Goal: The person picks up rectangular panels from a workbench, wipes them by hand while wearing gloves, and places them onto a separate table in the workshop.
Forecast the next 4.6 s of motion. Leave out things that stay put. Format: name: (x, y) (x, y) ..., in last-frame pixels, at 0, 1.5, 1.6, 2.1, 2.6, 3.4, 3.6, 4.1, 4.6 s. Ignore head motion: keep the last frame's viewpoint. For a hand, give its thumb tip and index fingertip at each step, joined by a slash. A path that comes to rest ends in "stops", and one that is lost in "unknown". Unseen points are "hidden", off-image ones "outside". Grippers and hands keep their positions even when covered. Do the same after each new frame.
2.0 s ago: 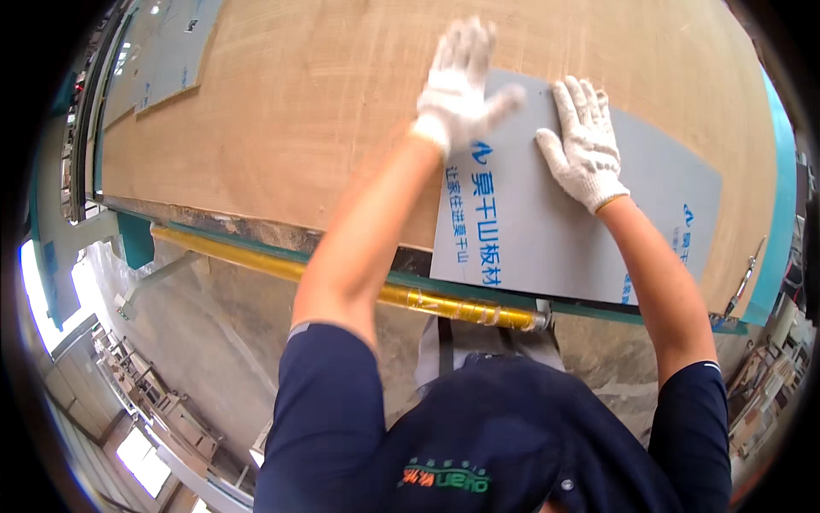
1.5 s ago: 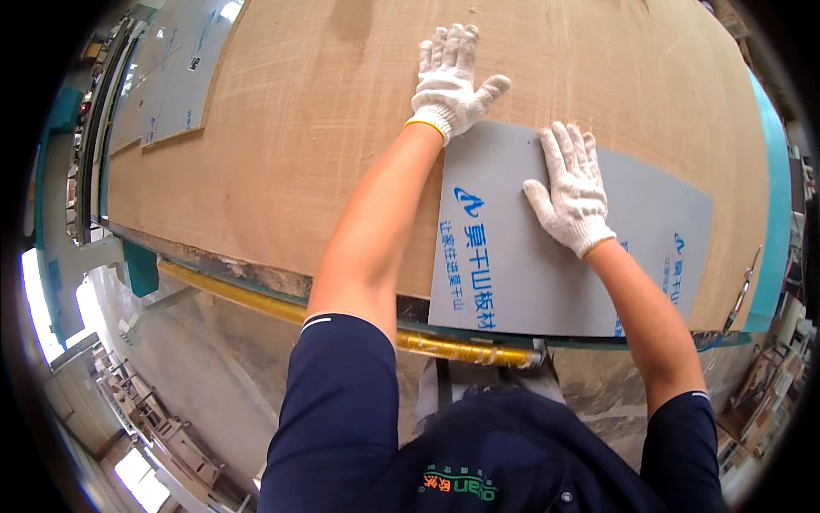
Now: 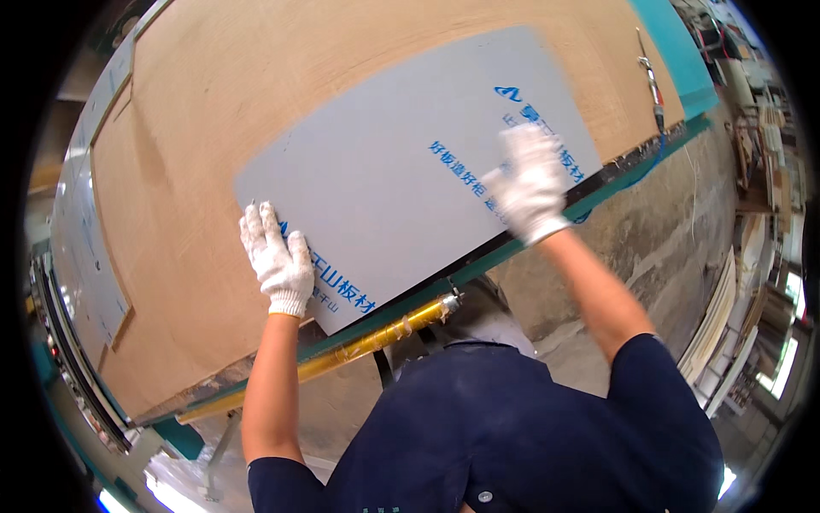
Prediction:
wide gray panel with blue print: (404, 173) (405, 181) (410, 174) (424, 144) (426, 158) (487, 501) outside outside outside
left hand: (294, 236)/(266, 206) (507, 173)/(465, 137) (462, 207)/(413, 179) (324, 293)/(282, 293) (340, 280)/(344, 278) outside outside outside outside
right hand: (489, 178)/(512, 130) (461, 69)/(447, 36) (465, 66)/(451, 35) (554, 101)/(572, 81) (564, 57)/(547, 71) (263, 393)/(255, 394) (347, 512)/(342, 508) outside outside

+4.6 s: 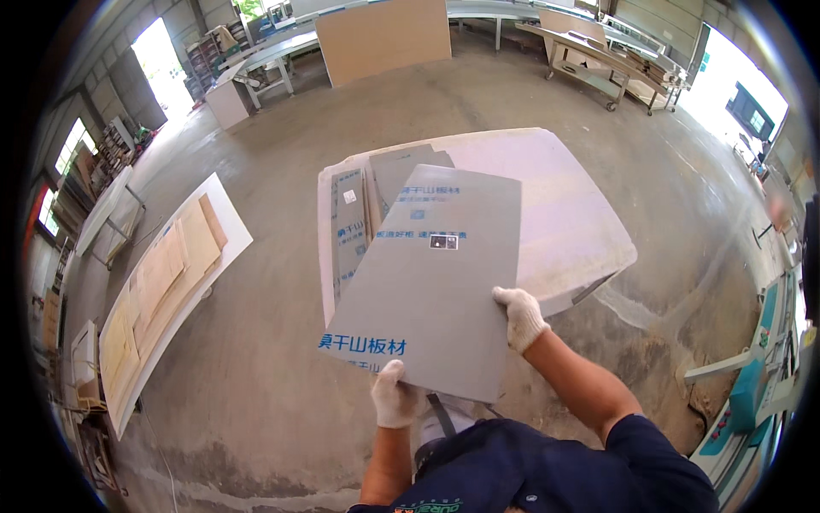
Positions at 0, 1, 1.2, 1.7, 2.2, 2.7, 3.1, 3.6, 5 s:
wide gray panel with blue print: (433, 272) (423, 231) hidden hidden hidden hidden hidden hidden hidden
left hand: (403, 364)/(403, 337) (495, 369)/(491, 374) (559, 382)/(554, 384) (635, 473)/(632, 473) outside unknown
right hand: (499, 286)/(487, 290) (580, 384)/(584, 382) (601, 487)/(597, 489) outside outside unknown

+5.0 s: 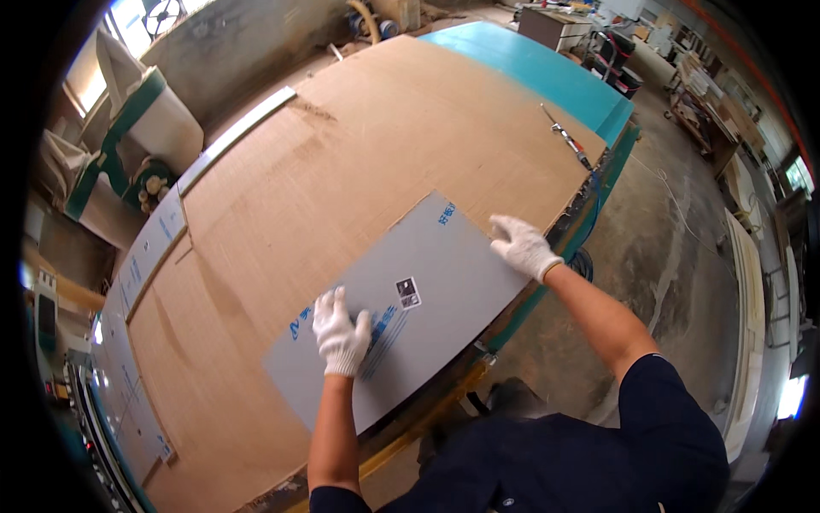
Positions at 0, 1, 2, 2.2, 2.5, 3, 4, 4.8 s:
narrower gray panel with blue print: (395, 308) (427, 267) (425, 277) (417, 268) (403, 293) (406, 279) (416, 256) (357, 328)
left hand: (362, 314)/(341, 291) (409, 256)/(378, 242) (380, 287)/(356, 270) (397, 270)/(376, 253) (480, 211)/(456, 191) (453, 222)/(430, 205) (444, 237)/(419, 214) (306, 351)/(279, 338)
right hand: (496, 243)/(497, 222) (532, 332)/(499, 301) (456, 270)/(449, 234) (466, 263)/(459, 223) (471, 256)/(462, 218) (471, 256)/(465, 217) (469, 265)/(460, 223) (393, 263)/(386, 236)

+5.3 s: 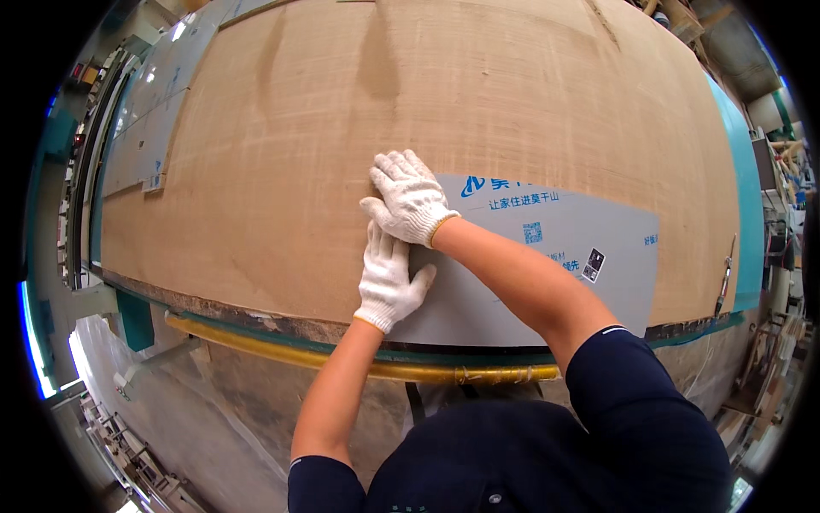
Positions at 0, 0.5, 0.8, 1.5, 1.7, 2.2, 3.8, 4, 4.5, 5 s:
narrower gray panel with blue print: (532, 263) (506, 266) (517, 260) (515, 261) (511, 265) (536, 267) (509, 257) (508, 259) (531, 261) (595, 196)
left hand: (428, 274)/(404, 221) (440, 167)/(403, 112) (439, 319)/(424, 242) (501, 377)/(493, 326) (527, 324)/(515, 278) (402, 262)/(388, 222) (386, 268)/(388, 227) (386, 270)/(388, 229) (394, 311)/(356, 282) (274, 187)/(306, 162)
right hand: (386, 201)/(391, 164) (475, 218)/(479, 171) (480, 220)/(486, 174) (481, 203)/(486, 164) (501, 224)/(506, 189) (589, 292)/(605, 272) (565, 313)/(587, 279) (622, 304)/(643, 284) (619, 321)/(642, 307) (734, 231)/(715, 214)

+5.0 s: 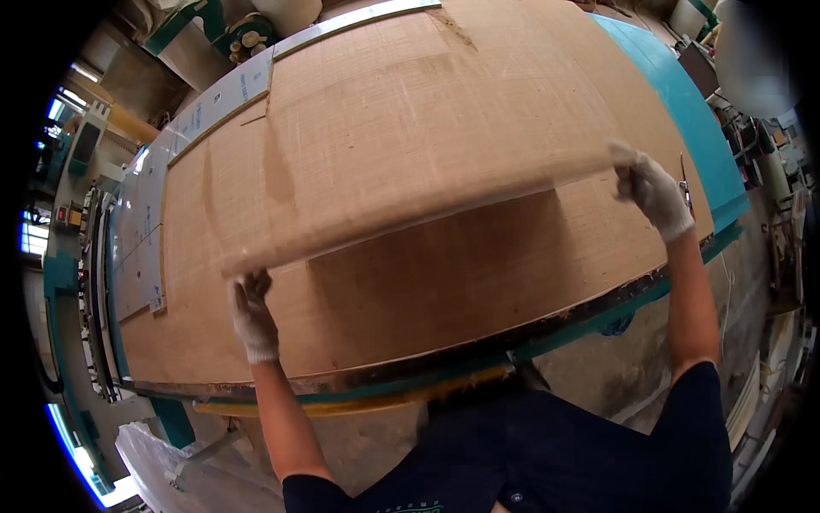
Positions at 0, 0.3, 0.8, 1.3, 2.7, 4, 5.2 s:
narrower gray panel with blue print: (429, 212) (426, 163) (492, 246) (494, 250) (494, 256) (494, 257) (481, 250)
left hand: (230, 285)/(248, 262) (277, 190)/(273, 202) (365, 261)/(333, 251) (386, 269)/(353, 247) unknown
right hand: (630, 157)/(606, 154) (557, 100)/(557, 116) (596, 171)/(606, 154) (467, 213)/(472, 188) (578, 177)/(583, 153) (610, 180)/(616, 161) (450, 209)/(449, 180)

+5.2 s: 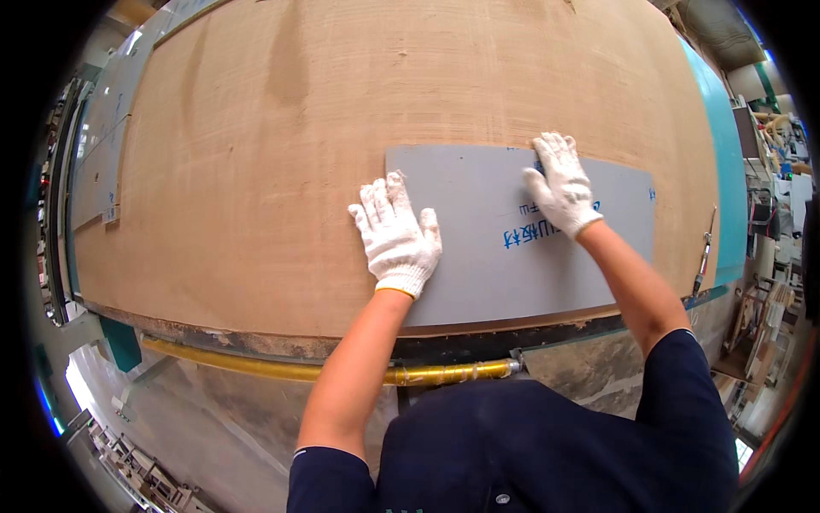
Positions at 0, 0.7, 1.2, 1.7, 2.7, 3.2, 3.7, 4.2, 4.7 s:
narrower gray panel with blue print: (532, 233) (527, 230) (536, 228) (526, 228) (518, 235) (521, 230) (544, 231) (546, 248) (542, 245)
left hand: (423, 213)/(387, 177) (430, 212)/(393, 176) (451, 284)/(432, 229) (465, 272)/(449, 199) (451, 151)/(415, 84) (538, 332)/(527, 284) (363, 251)/(330, 218) (423, 235)/(412, 194) (412, 242)/(402, 200)
right hand: (508, 172)/(517, 138) (418, 184)/(426, 136) (489, 176)/(497, 134) (490, 180)/(498, 137) (484, 176)/(489, 136) (480, 171)/(486, 134) (481, 174)/(493, 134) (634, 268)/(659, 256) (626, 264)/(655, 257)

